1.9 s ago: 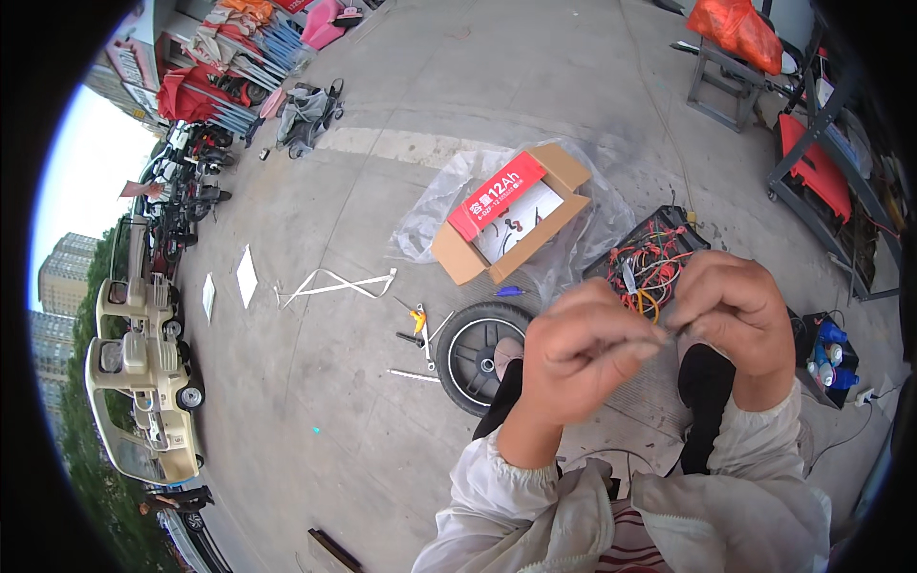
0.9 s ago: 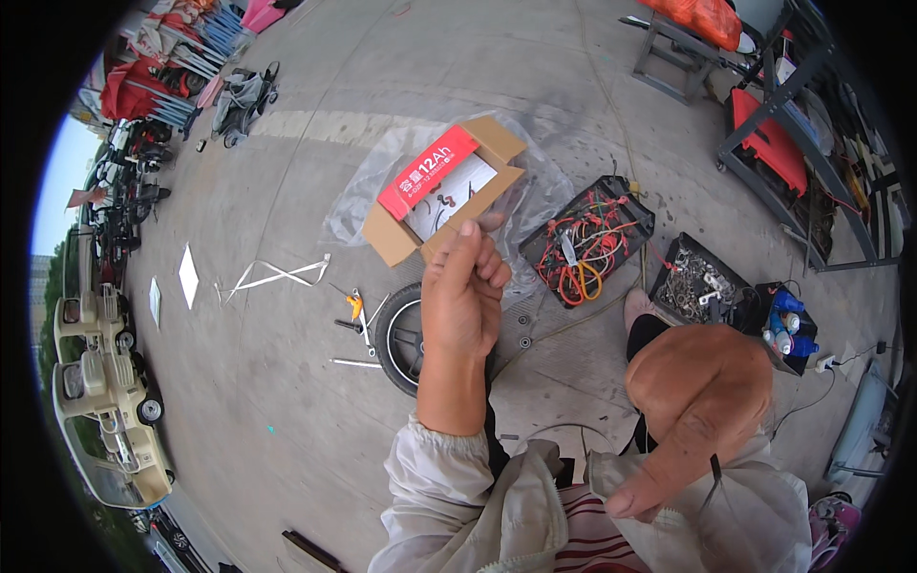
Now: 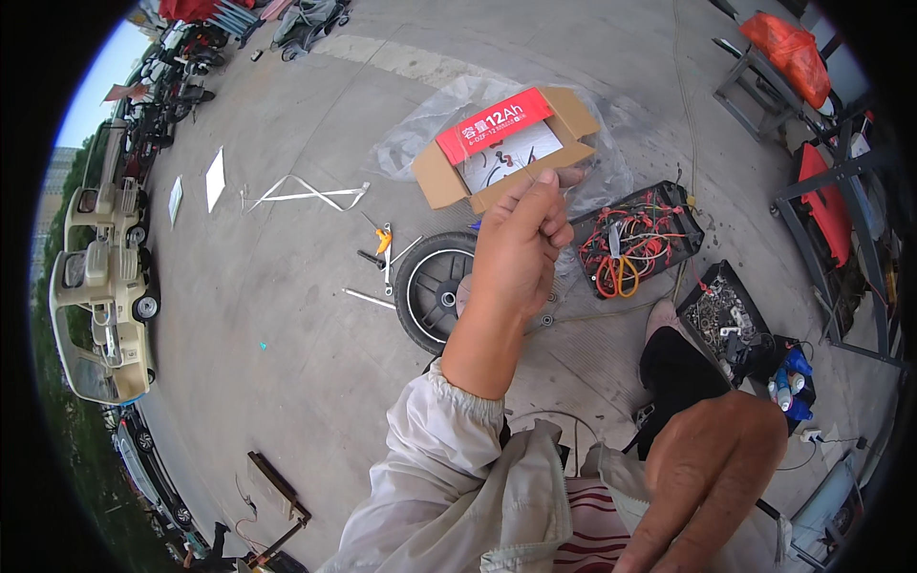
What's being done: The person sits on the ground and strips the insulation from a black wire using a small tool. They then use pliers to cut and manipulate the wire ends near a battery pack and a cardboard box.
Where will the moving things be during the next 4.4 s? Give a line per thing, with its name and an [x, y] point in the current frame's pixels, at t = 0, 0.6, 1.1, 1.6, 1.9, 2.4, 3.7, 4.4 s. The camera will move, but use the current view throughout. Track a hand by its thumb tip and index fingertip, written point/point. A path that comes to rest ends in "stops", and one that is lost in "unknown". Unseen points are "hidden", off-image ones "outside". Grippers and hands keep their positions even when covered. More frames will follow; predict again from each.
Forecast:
short black wire: [767, 509] [715, 293] [648, 225] [657, 224] [658, 227] [633, 231] [654, 224] [619, 221]
left hand: [548, 172]/[575, 177] [567, 183]/[584, 194] [600, 205]/[614, 205] [621, 227]/[628, 234] [624, 245]/[627, 257] [587, 203]/[595, 205] [605, 224]/[611, 231] [592, 210]/[595, 209]
right hand: [703, 547]/[659, 565] [663, 296]/[645, 293] [623, 222]/[624, 234] [632, 232]/[618, 227] [635, 233]/[626, 237] [629, 232]/[625, 231] [628, 225]/[624, 222] [622, 232]/[621, 221]

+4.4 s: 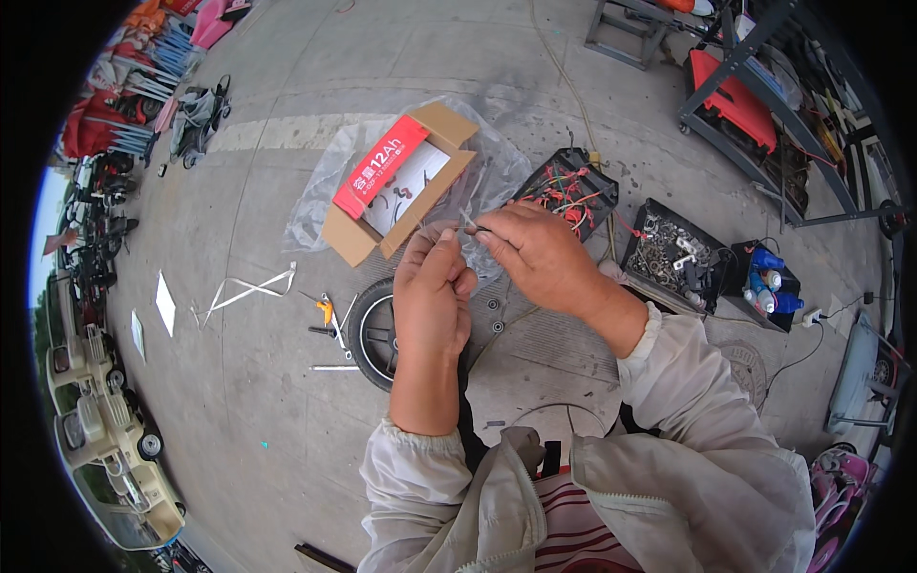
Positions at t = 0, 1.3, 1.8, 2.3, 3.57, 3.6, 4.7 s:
short black wire: [481, 229] [484, 251] [501, 246] [492, 234] [493, 272] [493, 273] [474, 263]
left hand: [448, 232]/[453, 228] [468, 232]/[473, 232] [491, 245]/[488, 239] [480, 237]/[481, 237] [469, 249]/[479, 247] [469, 250]/[478, 248] [463, 244]/[475, 244]
right hand: [488, 238]/[485, 227] [484, 230]/[480, 220] [495, 225]/[491, 227] [505, 218]/[501, 198] [492, 256]/[488, 248] [491, 257]/[487, 249] [483, 250]/[485, 245]

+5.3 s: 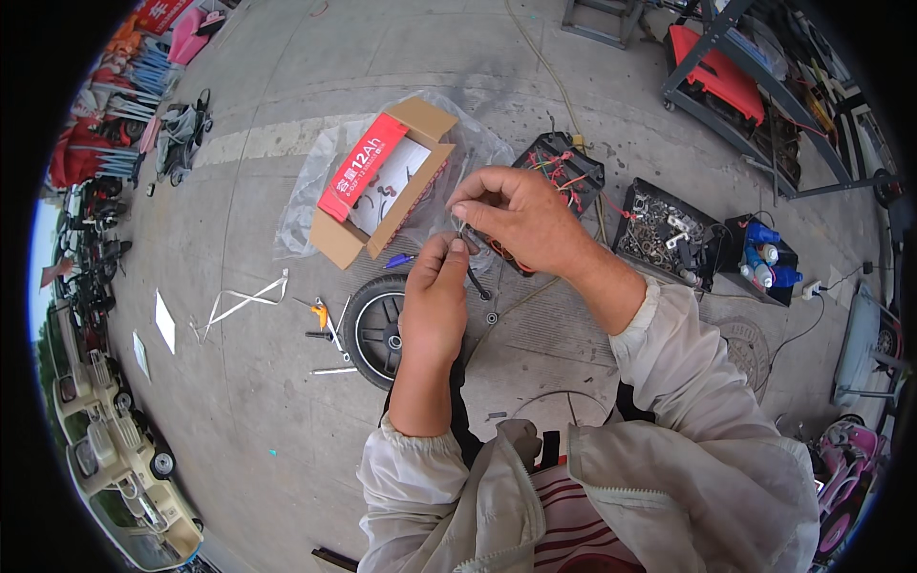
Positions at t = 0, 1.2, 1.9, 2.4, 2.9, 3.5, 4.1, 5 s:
short black wire: [471, 272] [459, 263] [469, 266] [467, 259] [467, 258] [476, 276] [454, 262] [467, 265]
left hand: [460, 244]/[474, 247] [444, 245]/[453, 231] [448, 237]/[469, 247] [449, 236]/[454, 238] [449, 238]/[454, 242] [456, 253]/[460, 256] [438, 252]/[445, 226] [449, 242]/[461, 244]
right hand: [461, 212]/[455, 204] [460, 249]/[461, 244] [460, 206]/[459, 209] [462, 208]/[460, 211] [455, 211]/[459, 215] [528, 138]/[533, 133] [458, 258]/[459, 248] [452, 219]/[457, 219]

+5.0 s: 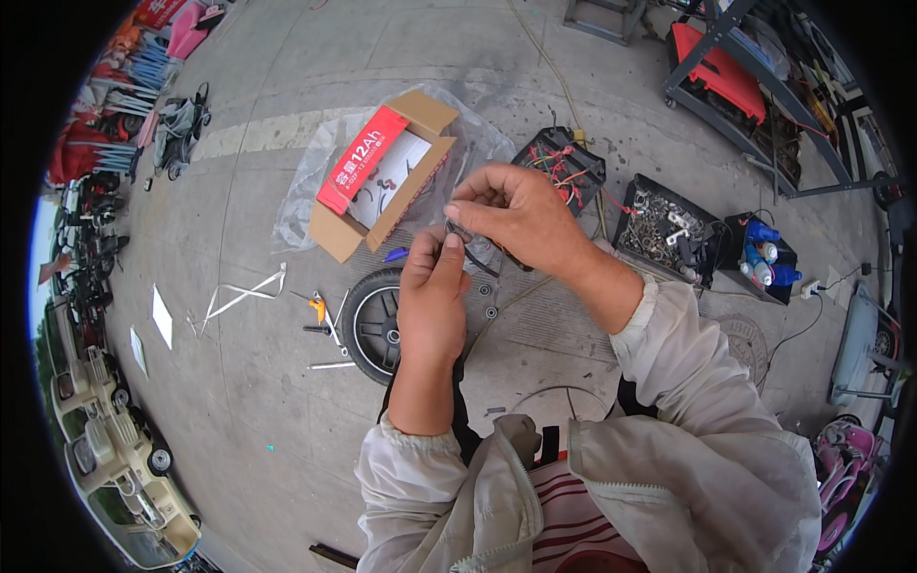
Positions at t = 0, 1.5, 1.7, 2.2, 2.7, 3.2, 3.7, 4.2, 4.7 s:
short black wire: [471, 256] [460, 244] [456, 238] [476, 253] [476, 252] [470, 251] [475, 258] [452, 244] [450, 256]
left hand: [453, 233]/[465, 235] [452, 234]/[451, 240] [450, 234]/[448, 238] [447, 228]/[459, 221] [449, 228]/[462, 218] [442, 229]/[452, 227] [452, 230]/[460, 229] [433, 234]/[442, 234] [434, 240]/[449, 219]
right hand: [457, 209]/[461, 210] [455, 205]/[458, 213] [458, 209]/[460, 215] [457, 224]/[453, 211] [466, 218]/[463, 209] [461, 216]/[460, 212] [476, 209]/[481, 202] [476, 241]/[474, 230] [460, 241]/[466, 231]

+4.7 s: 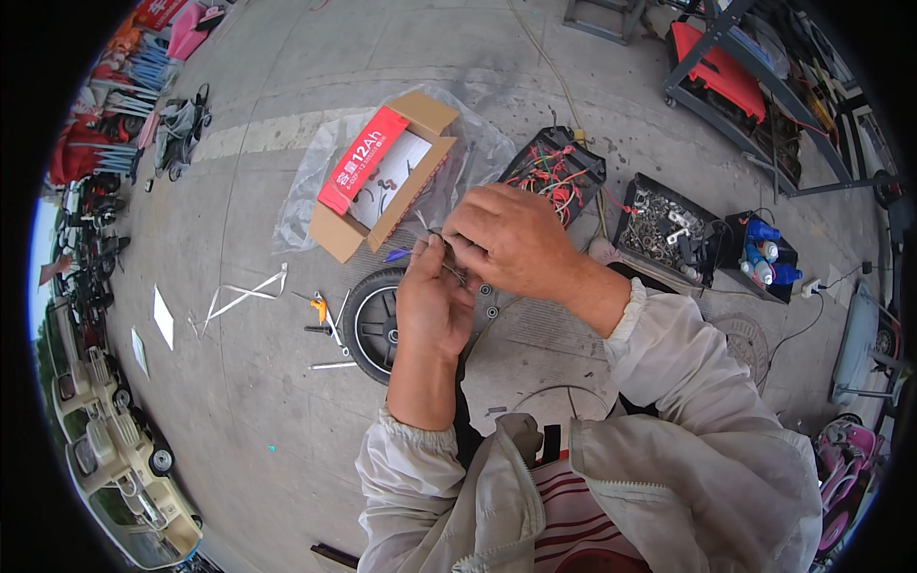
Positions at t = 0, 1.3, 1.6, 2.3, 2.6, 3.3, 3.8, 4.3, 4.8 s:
short black wire: [450, 255] [473, 254] [464, 249] [453, 257] [460, 253] [479, 261] [481, 258] [470, 246] [467, 240]
left hand: [434, 240]/[449, 219] [470, 241]/[469, 225] [454, 230]/[454, 233] [432, 241]/[442, 243] [448, 245]/[462, 222] [460, 232]/[468, 237] [463, 231]/[476, 228] [441, 225]/[457, 235] [475, 249]/[478, 229]
right hand: [460, 240]/[465, 231] [468, 194]/[466, 203] [460, 204]/[457, 210] [500, 184]/[503, 177] [461, 243]/[464, 232] [460, 208]/[461, 214] [469, 195]/[466, 203] [459, 214]/[457, 214] [461, 249]/[446, 220]

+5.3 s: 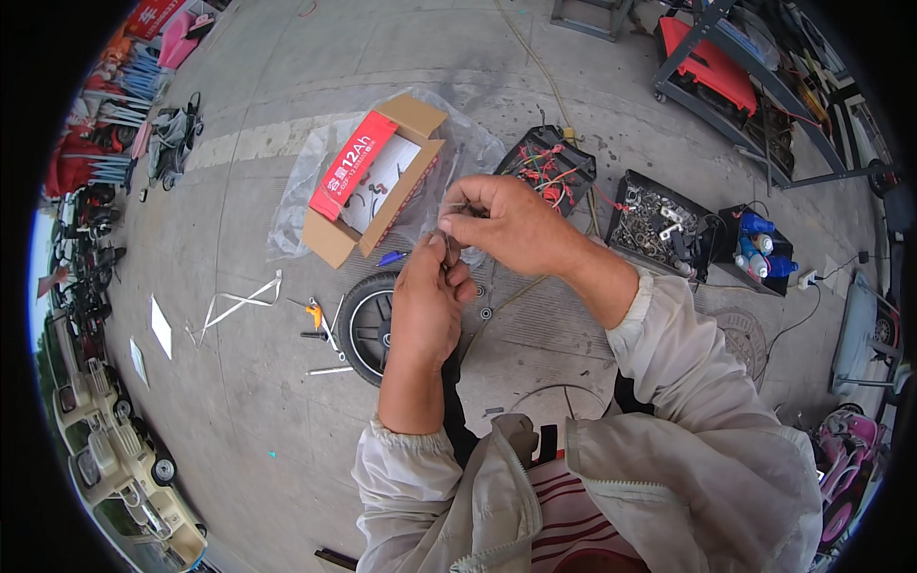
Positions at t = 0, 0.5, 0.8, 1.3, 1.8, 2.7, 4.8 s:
short black wire: [451, 246] [446, 252] [454, 242] [486, 240] [444, 262] [432, 266] [429, 276]
left hand: [441, 236]/[457, 238] [435, 243]/[446, 242] [441, 247]/[444, 247] [395, 238]/[407, 239] [426, 230]/[442, 235] [422, 236]/[432, 241] [414, 232]/[424, 234]
right hand: [448, 224]/[449, 224] [457, 238]/[430, 231] [466, 240]/[464, 232] [460, 207]/[445, 220] [443, 245]/[429, 242] [441, 230]/[444, 233] [435, 229]/[433, 234]

